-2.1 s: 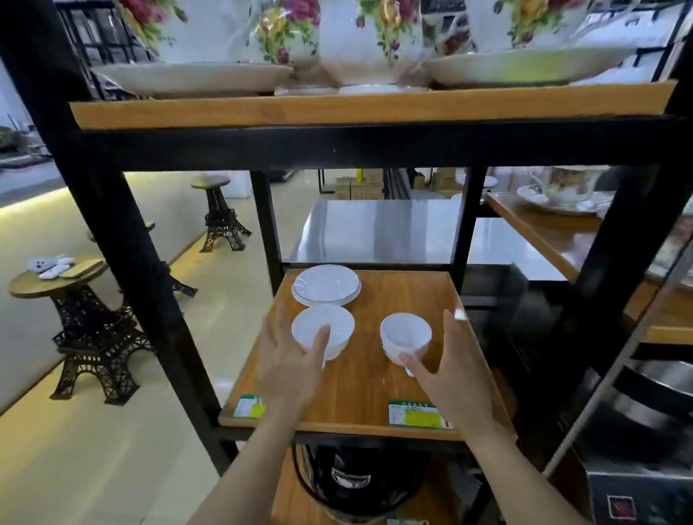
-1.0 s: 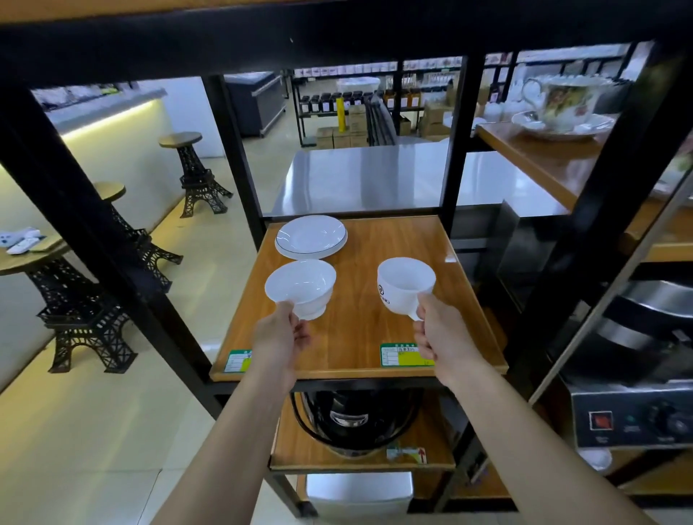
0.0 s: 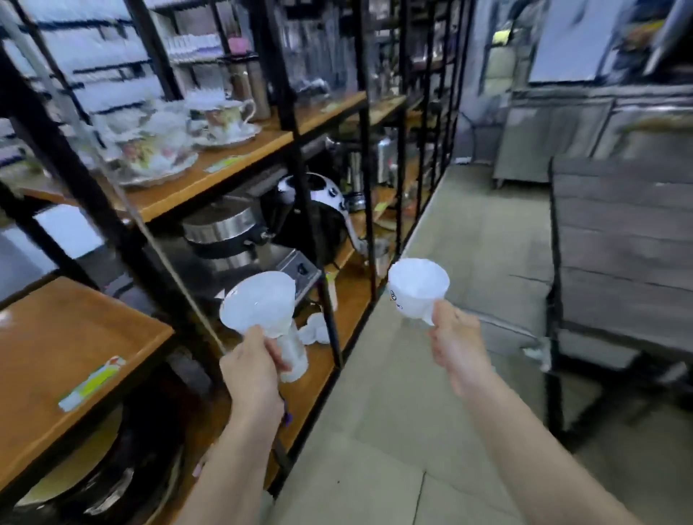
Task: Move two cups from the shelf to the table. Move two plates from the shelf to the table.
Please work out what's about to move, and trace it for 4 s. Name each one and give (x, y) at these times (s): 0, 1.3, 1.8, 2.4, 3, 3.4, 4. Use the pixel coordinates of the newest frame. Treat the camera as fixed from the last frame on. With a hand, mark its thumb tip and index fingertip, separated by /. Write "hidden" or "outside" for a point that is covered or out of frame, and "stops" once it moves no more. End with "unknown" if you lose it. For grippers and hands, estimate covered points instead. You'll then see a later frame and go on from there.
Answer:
wide white cup: (259, 304) (643, 234) (655, 236) (687, 239) stops
small white cup with black print: (418, 287) outside outside outside outside outside hidden
left hand: (260, 331)/(281, 351) (639, 240)/(658, 249) (656, 250)/(675, 254) (684, 256)/outside outside/(672, 260) outside/(677, 224) (533, 238)/(492, 229)
right hand: (434, 309)/(448, 323) outside outside outside outside outside (557, 240)/(545, 206)

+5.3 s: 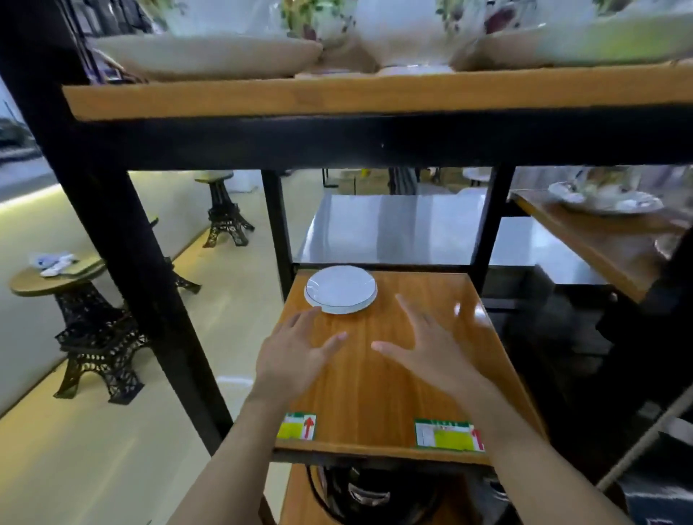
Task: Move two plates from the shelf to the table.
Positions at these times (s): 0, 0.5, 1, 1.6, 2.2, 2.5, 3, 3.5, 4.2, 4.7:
white saucer with dark rim: (341, 287) (341, 287) (340, 288) (348, 313) (352, 325) (368, 377) outside hidden hidden hidden
plain white plate: (342, 310) (342, 310) (341, 314) (347, 353) (353, 374) (359, 442) outside hidden hidden hidden
left hand: (344, 327)/(318, 301) (324, 293)/(304, 287) (310, 277)/(307, 287) (322, 319)/(315, 312) (320, 332)/(311, 324) (330, 381)/(323, 369) outside unknown
right hand: (369, 340)/(396, 287) (346, 288)/(368, 276) (358, 276)/(373, 286) (375, 307)/(379, 309) (380, 312)/(388, 309) (412, 372)/(420, 368) outside unknown

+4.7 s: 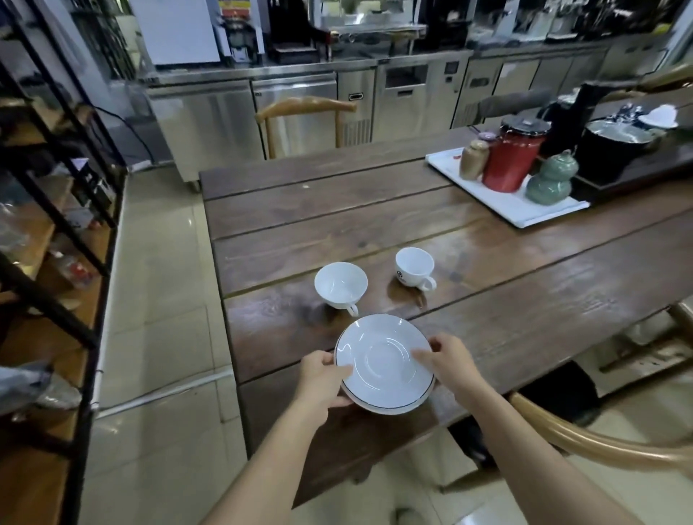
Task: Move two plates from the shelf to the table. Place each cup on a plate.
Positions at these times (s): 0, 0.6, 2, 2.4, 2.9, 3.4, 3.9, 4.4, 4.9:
small white cup with black print: (415, 267) (415, 267) (415, 267) (415, 267) (415, 267) (415, 267) (446, 246) (487, 265) (490, 271)
white saucer with dark rim: (384, 360) (400, 334) (494, 285) (490, 281) (493, 285) stops
plain white plate: (387, 411) (410, 373) (410, 325) stops
left hand: (350, 368)/(346, 360) (370, 348)/(375, 344) (460, 289)/(453, 291) (455, 290)/(451, 288) (425, 246)/(428, 261) (386, 244)/(394, 258) (434, 223)/(435, 236) (479, 237)/(478, 256) (478, 246)/(485, 259)
right hand: (415, 354)/(423, 358) (418, 323)/(421, 327) (517, 288)/(519, 285) (515, 290)/(511, 283) (504, 258)/(499, 254) (432, 229)/(411, 252) (456, 222)/(452, 229) (499, 245)/(497, 253) (496, 255)/(494, 261)

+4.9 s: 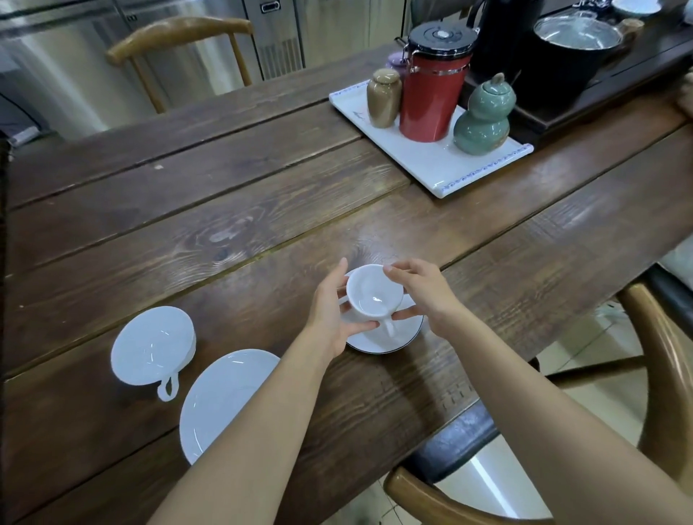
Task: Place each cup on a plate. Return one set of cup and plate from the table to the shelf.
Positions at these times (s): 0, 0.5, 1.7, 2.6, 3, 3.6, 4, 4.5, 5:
wide white cup: (154, 346) (154, 346) (203, 368) (227, 411) (227, 412) (213, 410) (122, 484) hidden hidden
plain white plate: (227, 401) (227, 401) (227, 401) (227, 401) (227, 401) (230, 439) (153, 515) hidden hidden
left hand: (352, 262)/(366, 277) (277, 255)/(287, 272) (157, 347)/(162, 366) (188, 400)/(193, 410) (166, 400)/(177, 415) (192, 438)/(190, 435) outside/(98, 504) unknown
right hand: (383, 267)/(384, 273) (355, 226)/(367, 226) (203, 322)/(232, 342) (237, 364)/(253, 379) (265, 349)/(275, 356) (240, 378)/(254, 373) (147, 441)/(182, 413) unknown

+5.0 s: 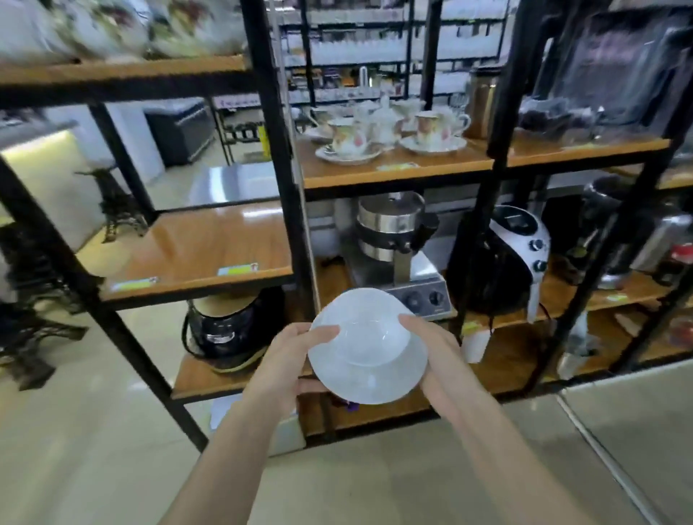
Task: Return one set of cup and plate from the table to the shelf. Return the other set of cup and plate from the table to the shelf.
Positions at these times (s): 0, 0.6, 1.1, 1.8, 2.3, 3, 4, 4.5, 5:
wide white cup: (367, 328) (212, 245) (170, 225) (166, 225) stops
plain white plate: (368, 358) (221, 269) (179, 244) (172, 242) stops
left hand: (339, 326)/(328, 324) (184, 242)/(186, 248) (149, 220)/(152, 231) (148, 222)/(150, 228) (140, 217)/(135, 227) (235, 238)/(241, 223) outside unknown
right hand: (395, 314)/(395, 315) (230, 234)/(240, 242) (187, 217)/(203, 226) (185, 218)/(203, 227) (178, 211)/(212, 211) (226, 252)/(248, 229) outside unknown

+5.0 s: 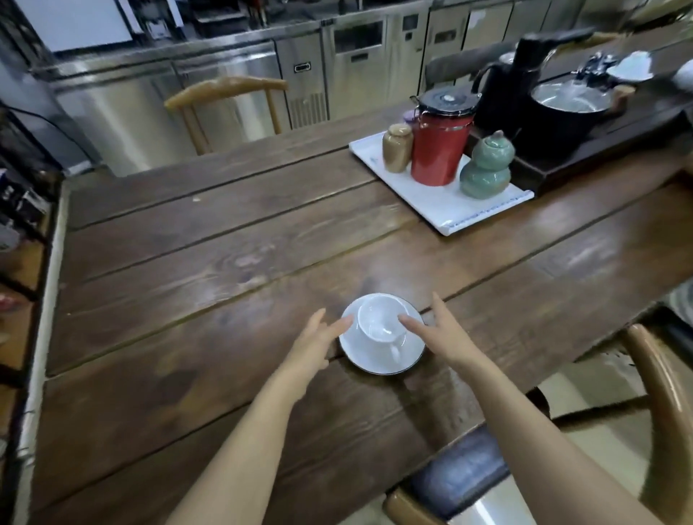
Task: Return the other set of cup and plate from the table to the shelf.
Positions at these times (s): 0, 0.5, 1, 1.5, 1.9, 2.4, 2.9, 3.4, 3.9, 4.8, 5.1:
small white cup with black print: (382, 322) (375, 319) (166, 407) hidden hidden hidden hidden hidden hidden hidden hidden
white saucer with dark rim: (381, 338) (375, 333) (178, 425) hidden hidden hidden hidden hidden hidden hidden hidden
left hand: (351, 315)/(324, 305) (364, 321)/(346, 318) (135, 428)/(124, 414) unknown
right hand: (397, 313)/(427, 293) (384, 321)/(401, 308) (179, 408)/(213, 363) unknown

